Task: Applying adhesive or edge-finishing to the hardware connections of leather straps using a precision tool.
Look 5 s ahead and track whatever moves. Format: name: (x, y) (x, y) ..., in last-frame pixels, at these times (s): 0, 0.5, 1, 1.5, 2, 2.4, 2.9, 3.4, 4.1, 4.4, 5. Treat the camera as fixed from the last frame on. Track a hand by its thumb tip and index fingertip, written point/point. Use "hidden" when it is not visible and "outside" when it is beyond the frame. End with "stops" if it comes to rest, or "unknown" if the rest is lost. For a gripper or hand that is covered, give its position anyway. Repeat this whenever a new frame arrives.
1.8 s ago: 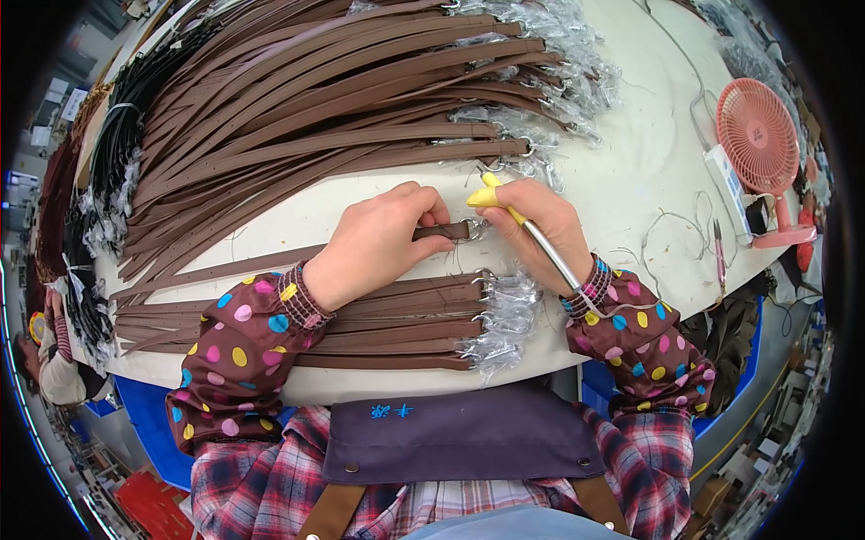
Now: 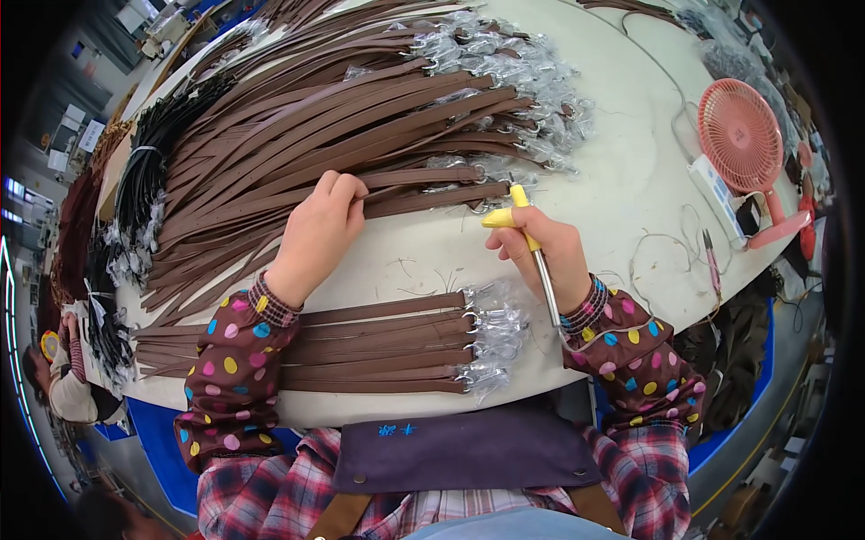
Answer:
yellow and silver corded heat pen: (538, 256) (539, 246) (507, 258) (508, 261) (537, 259) (531, 230) (520, 221) (527, 223) (516, 236) stops
brown leather strap with metal clasp: (331, 216) (316, 272) (317, 293) (323, 291) (312, 292) (309, 298) (305, 295) (312, 297) (324, 291) stops
left hand: (353, 204)/(353, 192) (374, 253)/(391, 268) (403, 270)/(403, 259) (443, 279)/(446, 254) (438, 265)/(430, 260) (435, 264)/(424, 259) (429, 259)/(417, 256) (427, 265)/(416, 260) (437, 265)/(424, 259) stops
right hand: (494, 234)/(493, 223) (497, 233)/(501, 217) (481, 258)/(471, 235) (482, 253)/(474, 238) (477, 245)/(470, 225) (477, 242)/(477, 246) (469, 236)/(478, 234) (475, 244)/(485, 237) (460, 259)/(476, 247) stops

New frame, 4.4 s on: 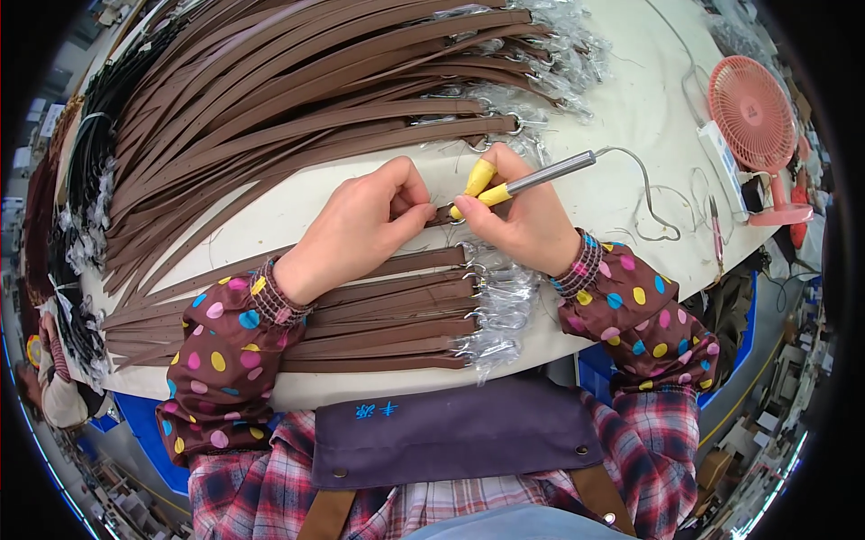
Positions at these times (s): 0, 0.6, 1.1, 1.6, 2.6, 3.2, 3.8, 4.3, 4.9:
yellow and silver corded heat pen: (524, 182) (522, 183) (520, 185) (521, 184) (518, 180) (517, 179) (515, 179) (514, 212) (511, 212)
right hand: (455, 204)/(479, 192) (455, 205)/(480, 192) (455, 205)/(479, 193) (455, 205)/(479, 193) (452, 197)/(478, 184) (452, 198)/(476, 185) (450, 199)/(476, 185) (462, 198)/(462, 176) (464, 202)/(465, 179)

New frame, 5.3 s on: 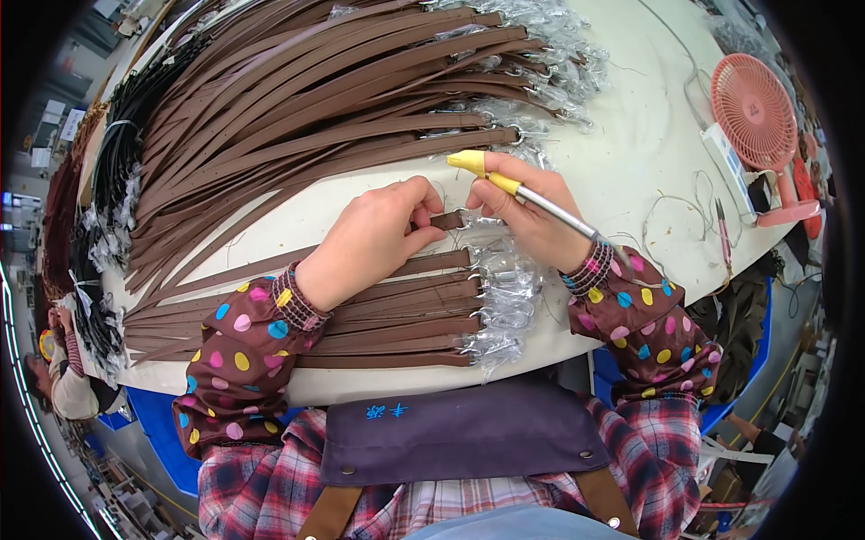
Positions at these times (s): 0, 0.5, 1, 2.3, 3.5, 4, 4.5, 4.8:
yellow and silver corded heat pen: (538, 200) (528, 173) (520, 188) (535, 177) (518, 181) (516, 214) (510, 264) (531, 231)
brown leather strap with metal clasp: (296, 188) (296, 188) (296, 188) (296, 188) (296, 188) (296, 188) (296, 188) (269, 201)
left hand: (438, 235)/(428, 214) (441, 223)/(430, 221) (440, 215)/(429, 215) (448, 218)/(437, 209) (436, 199)/(428, 202) (444, 233)/(428, 214) (418, 247)/(408, 240) (302, 205)/(299, 195)
right hand: (471, 190)/(464, 169) (472, 189)/(479, 185) (464, 211)/(481, 197) (476, 193)/(491, 183) (461, 202)/(483, 190) (474, 201)/(471, 188) (472, 260)/(466, 247) (490, 221)/(486, 207)

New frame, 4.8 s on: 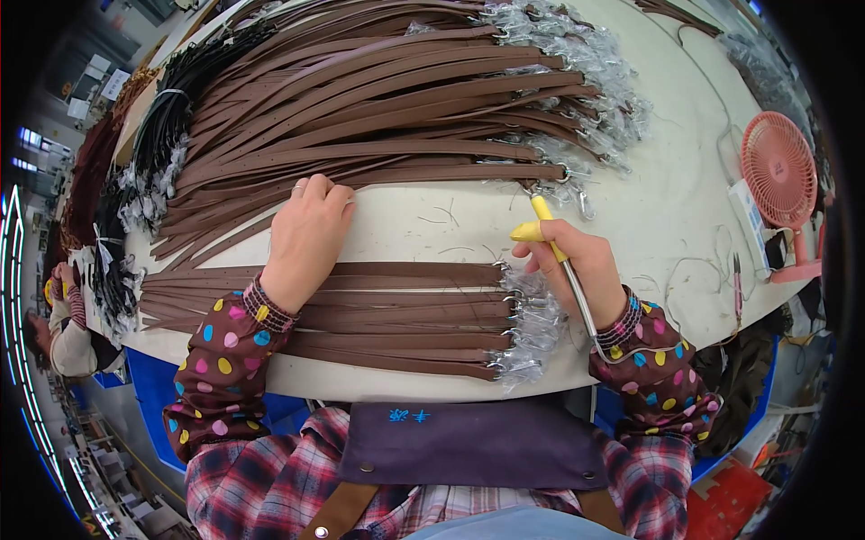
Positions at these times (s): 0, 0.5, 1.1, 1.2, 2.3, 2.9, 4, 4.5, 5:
yellow and silver corded heat pen: (564, 263) (561, 263) (577, 243) (574, 243) (556, 251) (570, 199) hidden (555, 224) (554, 223)
brown leather strap with metal clasp: (318, 197) (327, 221) (342, 233) (341, 234) (354, 249) (342, 255) stops
left hand: (349, 206)/(348, 197) (331, 230)/(328, 213) (347, 242)/(362, 227) (347, 242)/(360, 226) (478, 253)/(467, 224) (480, 240)/(470, 234) stops
right hand: (528, 249)/(526, 236) (527, 248)/(524, 237) (539, 222)/(541, 208) (537, 222)/(539, 208) (529, 239)/(529, 224) (521, 209)/(513, 211) unknown

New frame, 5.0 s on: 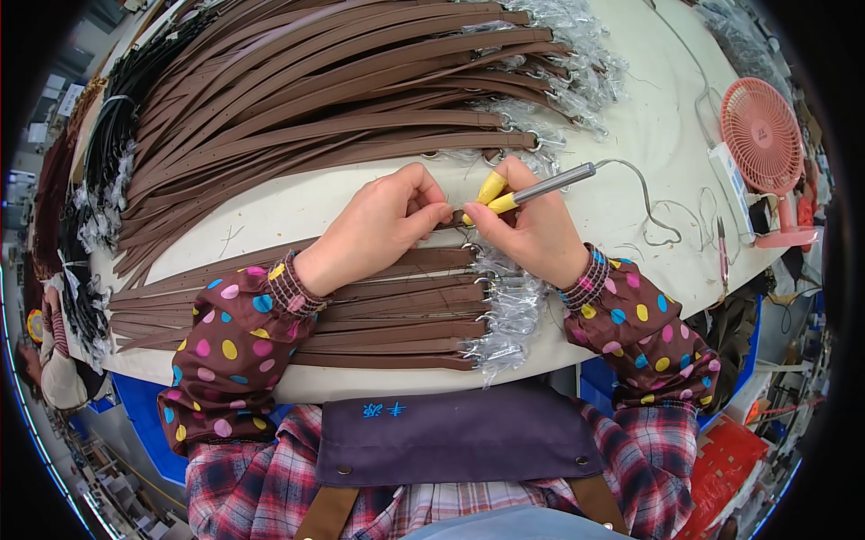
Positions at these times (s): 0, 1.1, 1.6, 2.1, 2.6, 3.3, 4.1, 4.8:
yellow and silver corded heat pen: (530, 193) (535, 189) (530, 189) (531, 190) (523, 225) (523, 220) (557, 197) (532, 204)
brown leather strap with metal clasp: (297, 247) (298, 248) (300, 246) (300, 248) (303, 249) (303, 217) (303, 235) (295, 236)
left hand: (445, 210)/(432, 209) (446, 205)/(432, 204) (446, 199)/(432, 201) (442, 200)/(429, 200) (449, 225)/(432, 211) (424, 223)/(418, 211) (455, 232)/(443, 221) (446, 211)/(434, 208)
right hand: (466, 210)/(490, 200) (470, 204)/(494, 192) (467, 200)/(492, 191) (468, 201)/(493, 191) (485, 221)/(484, 195) (488, 217)/(485, 187) (497, 196)/(490, 176) (474, 218)/(494, 206)

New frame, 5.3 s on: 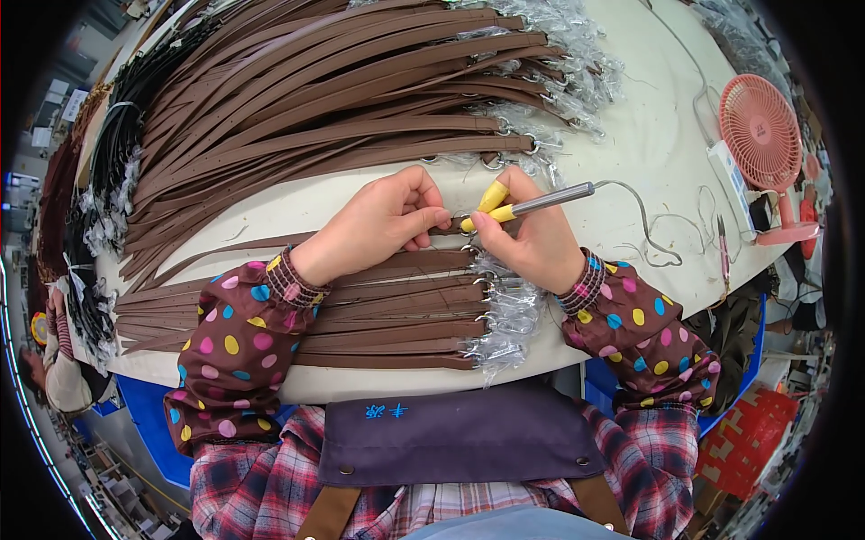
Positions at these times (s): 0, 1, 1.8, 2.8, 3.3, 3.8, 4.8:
yellow and silver corded heat pen: (527, 205) (530, 201) hidden (524, 212) (518, 216) (505, 236) (566, 231)
brown leather strap with metal clasp: (297, 239) (300, 241) (298, 241) (294, 243) (304, 259) (306, 255) (228, 241)
left hand: (445, 214)/(434, 211) (448, 208)/(433, 212) (448, 205)/(434, 210) (436, 198)/(433, 193) (453, 229)/(450, 220) (448, 262)/(447, 223) (454, 320)/(478, 239)

